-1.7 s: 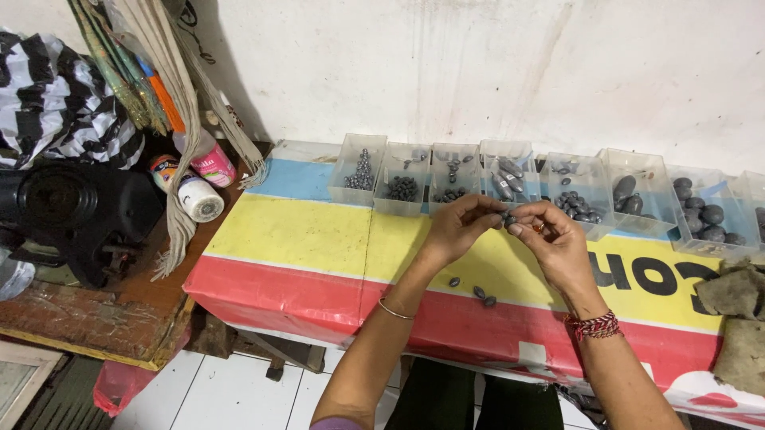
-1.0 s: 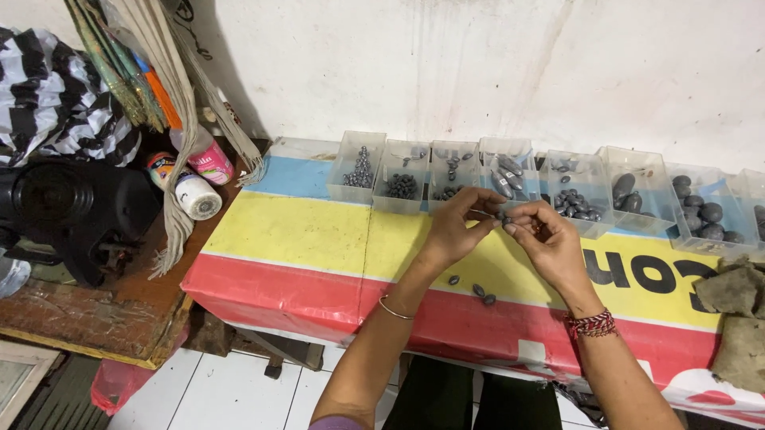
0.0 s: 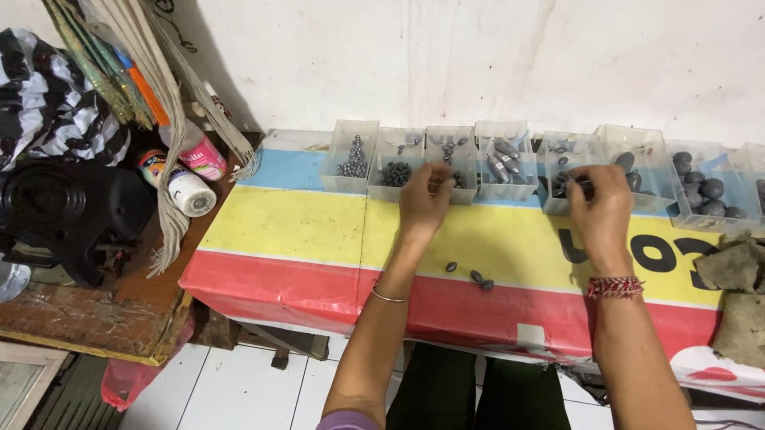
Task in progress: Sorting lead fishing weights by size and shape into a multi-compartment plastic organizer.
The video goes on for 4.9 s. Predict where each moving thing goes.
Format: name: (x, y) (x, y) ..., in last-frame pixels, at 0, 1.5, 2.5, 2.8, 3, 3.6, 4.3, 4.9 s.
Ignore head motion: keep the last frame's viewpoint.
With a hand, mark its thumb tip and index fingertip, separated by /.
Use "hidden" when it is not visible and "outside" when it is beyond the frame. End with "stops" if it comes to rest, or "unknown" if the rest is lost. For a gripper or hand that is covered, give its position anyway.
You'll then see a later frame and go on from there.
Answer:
small oval lead weight: (451, 266) (495, 212) (503, 201) (502, 202) (502, 202) (504, 203) (502, 205) (510, 204)
left hand: (450, 182)/(451, 173) (464, 202)/(465, 190) (497, 206)/(497, 186) (497, 208)/(498, 187) (497, 207)/(499, 188) (490, 200)/(494, 187) (491, 198)/(495, 194) (499, 201)/(497, 202)
right hand: (573, 182)/(573, 176) (491, 216)/(493, 197) (507, 208)/(512, 187) (506, 208)/(511, 188) (506, 208)/(512, 188) (507, 206)/(512, 189) (504, 208)/(509, 190) (508, 214)/(505, 197)

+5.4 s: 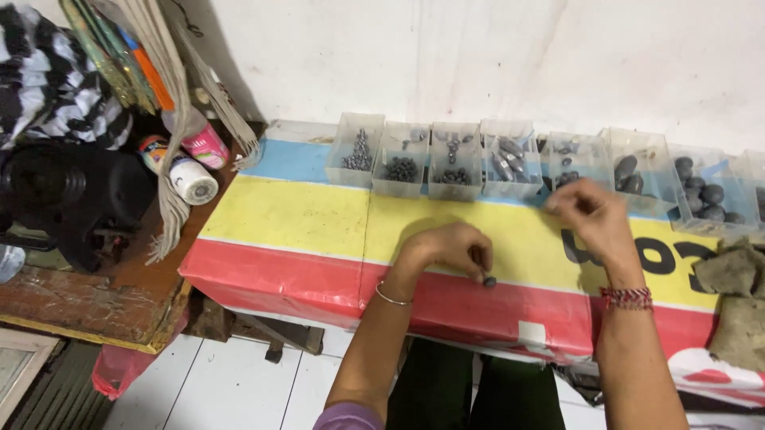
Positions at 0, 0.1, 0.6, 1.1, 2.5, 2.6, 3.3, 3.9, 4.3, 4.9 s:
small oval lead weight: (480, 272) (480, 271) (473, 228) (505, 210) (516, 211) (519, 209) hidden hidden hidden hidden
small oval lead weight: (489, 282) (489, 282) (486, 267) (511, 216) (521, 214) (526, 212) (603, 196) hidden hidden hidden
left hand: (479, 280)/(486, 272) (473, 279)/(483, 273) (480, 236)/(481, 230) (501, 213)/(500, 202) (505, 215)/(505, 194) (507, 216)/(507, 195) (493, 220)/(497, 215) (469, 190)/(470, 183) (464, 200)/(464, 184) (467, 195)/(459, 196)
right hand: (553, 203)/(551, 205) (523, 252)/(515, 248) (484, 276)/(479, 266) (510, 229)/(515, 200) (512, 218)/(511, 199) (517, 218)/(518, 199) (591, 197)/(592, 190) (585, 186)/(583, 180) (584, 186)/(587, 184) (571, 189)/(574, 190)

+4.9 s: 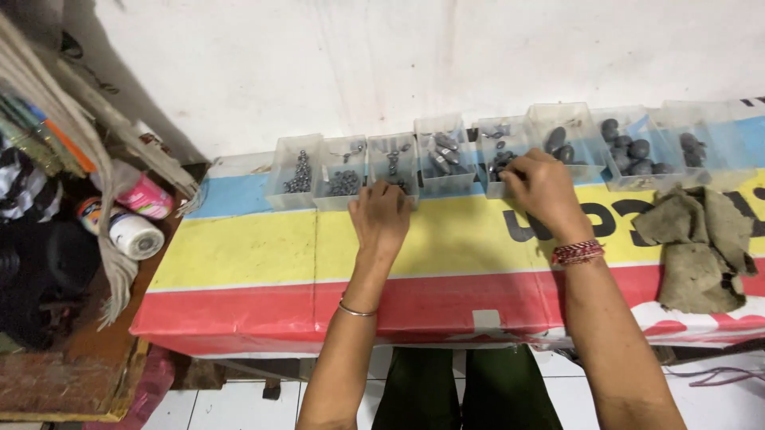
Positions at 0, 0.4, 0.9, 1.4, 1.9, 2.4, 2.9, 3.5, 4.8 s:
clear plastic bin: (630, 148) (630, 148) (630, 148) (623, 145) (617, 162) (589, 231) (492, 242) (482, 251) (443, 240)
left hand: (405, 199)/(399, 201) (410, 201)/(404, 196) (406, 203)/(401, 194) (412, 200)/(410, 199) (418, 202)/(414, 200) (433, 206)/(424, 203) (463, 218)/(475, 213) (462, 226)/(476, 216) (445, 218)/(456, 214)
right hand: (503, 174)/(507, 174) (497, 175)/(497, 174) (623, 144)/(628, 142) (611, 168)/(629, 160) (598, 197)/(621, 189) (549, 266)/(546, 253) (450, 279)/(444, 267) (492, 299)/(499, 273) (416, 212)/(443, 220)

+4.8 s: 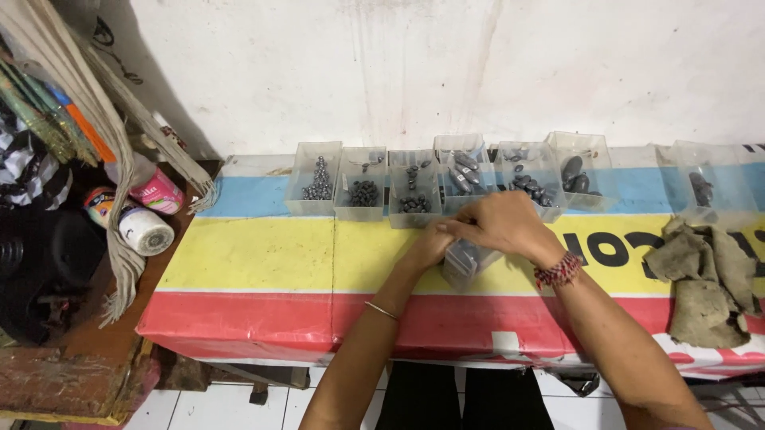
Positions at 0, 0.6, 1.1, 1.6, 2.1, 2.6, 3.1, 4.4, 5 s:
clear plastic bin: (470, 257) (499, 246) (657, 230) (651, 216) (647, 184) (653, 187) stops
large oval lead weight: hidden hidden (508, 275) (508, 275) (500, 266) (504, 262) (495, 236) (513, 247) (665, 186)
large oval lead weight: hidden hidden (510, 233) (510, 233) (510, 233) (508, 231) (509, 234) (508, 254) (657, 190)
left hand: (465, 234)/(475, 231) (491, 258)/(492, 222) (510, 300)/(506, 277) (500, 282)/(500, 258) (497, 262)/(495, 253) (507, 269)/(501, 250) (497, 245)/(496, 227) (496, 243)/(501, 234) (466, 230)/(463, 229)
right hand: (448, 228)/(472, 238) (483, 199)/(480, 206) (699, 203)/(701, 216) (653, 256)/(667, 237) (666, 209)/(646, 197) (502, 247)/(505, 224) (507, 248)/(508, 220) (502, 252)/(495, 243) (647, 189)/(660, 183)

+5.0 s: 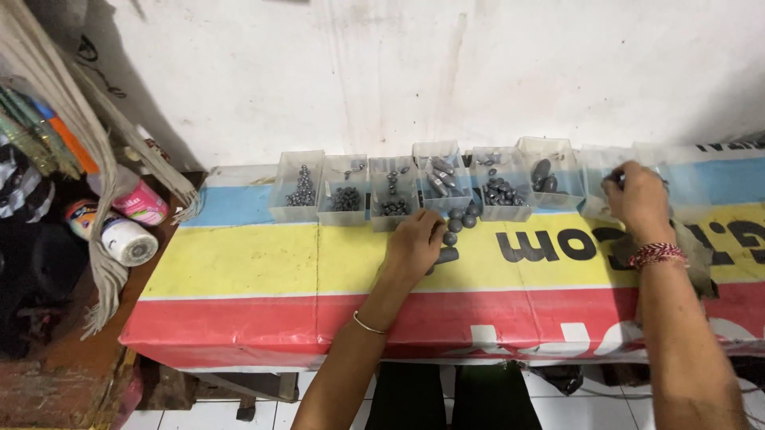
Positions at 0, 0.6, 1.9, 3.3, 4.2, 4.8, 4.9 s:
large oval lead weight: (612, 184) (602, 199) stops
large oval lead weight: (446, 254) (446, 254) (455, 241) (615, 198) stops
large oval lead weight: hidden hidden hidden (438, 244) (442, 227) stops
large oval lead weight: hidden hidden hidden (453, 240) (459, 235) (462, 229) (464, 228)
left hand: (441, 227)/(439, 227) (443, 229)/(436, 241) (442, 236)/(439, 233) (443, 234)/(442, 235) (449, 239)/(452, 219) (447, 233)/(447, 211) (449, 233)/(447, 213)
right hand: (605, 185)/(615, 178) (605, 186)/(611, 190) (461, 247)/(465, 247) (476, 254)/(467, 242) (465, 245)/(456, 228) (468, 242)/(460, 219) (467, 242)/(460, 218)

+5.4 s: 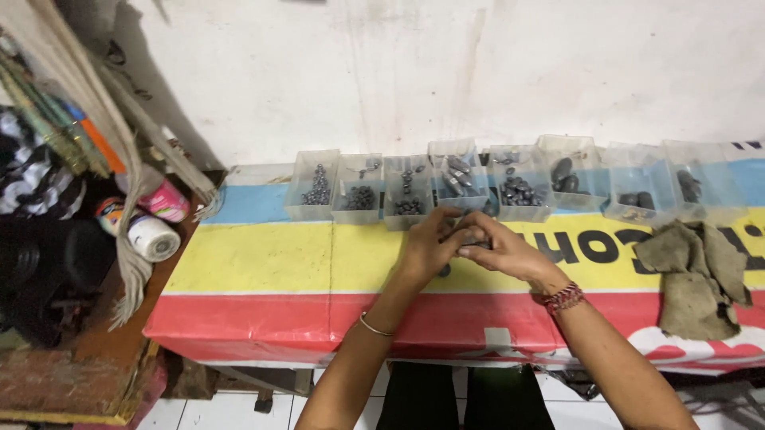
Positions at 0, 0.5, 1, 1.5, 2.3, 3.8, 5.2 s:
large oval lead weight: (464, 235) (632, 179) (637, 186) (626, 176) stops
large oval lead weight: (473, 242) (633, 187) (637, 194) hidden hidden hidden hidden
large oval lead weight: hidden (441, 256) (441, 256) (433, 251) (458, 239) hidden hidden
large oval lead weight: (443, 270) (443, 270) (443, 270) (447, 266) (472, 232) hidden hidden
left hand: (469, 235)/(461, 216) (451, 230)/(450, 228) (440, 241)/(440, 236) (452, 272)/(445, 249) (462, 256)/(462, 227) (449, 221)/(449, 215) (446, 255)/(437, 248)
right hand: (461, 250)/(455, 227) (619, 185)/(630, 168) (636, 196)/(632, 182) (448, 286)/(451, 264) (479, 242)/(474, 220) (500, 230)/(493, 208) (639, 197)/(640, 196)

